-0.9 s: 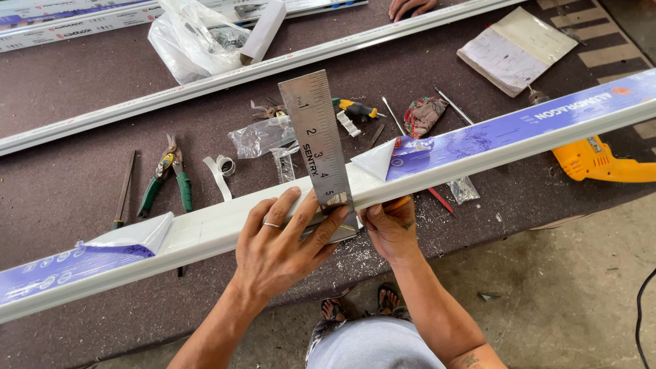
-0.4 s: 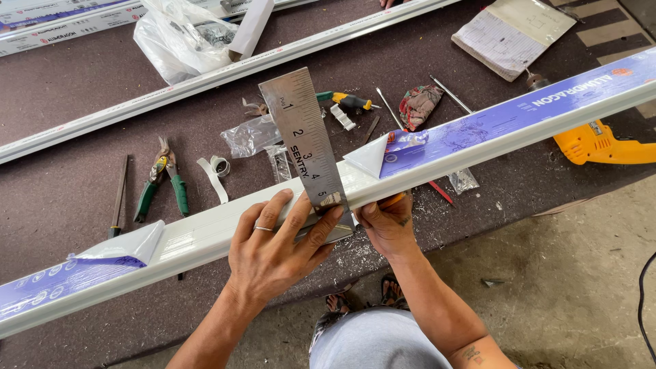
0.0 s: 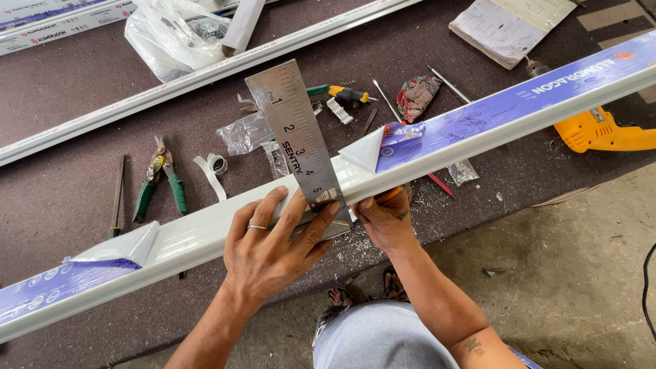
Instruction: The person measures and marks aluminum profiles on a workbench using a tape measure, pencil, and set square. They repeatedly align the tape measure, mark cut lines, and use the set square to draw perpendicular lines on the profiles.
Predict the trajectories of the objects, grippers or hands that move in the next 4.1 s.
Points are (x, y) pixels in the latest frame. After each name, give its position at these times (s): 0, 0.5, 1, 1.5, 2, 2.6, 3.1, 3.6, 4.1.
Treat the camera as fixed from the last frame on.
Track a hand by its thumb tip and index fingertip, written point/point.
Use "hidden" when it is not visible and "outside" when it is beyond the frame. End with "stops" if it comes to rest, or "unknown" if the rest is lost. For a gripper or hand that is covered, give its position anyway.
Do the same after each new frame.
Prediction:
steel set square: (297, 146) (298, 153) (290, 156) (296, 166) (296, 166) (295, 166) (298, 165) (290, 166) (291, 162)
orange pencil: (388, 195) (396, 199) (403, 249) (375, 243) stops
left hand: (329, 242)/(335, 209) (325, 243)/(333, 213) (324, 246)/(331, 215) (324, 252)/(333, 223) stops
right hand: (368, 200)/(363, 188) (387, 195)/(373, 187) (402, 262)/(379, 229) (361, 237)/(369, 233) stops

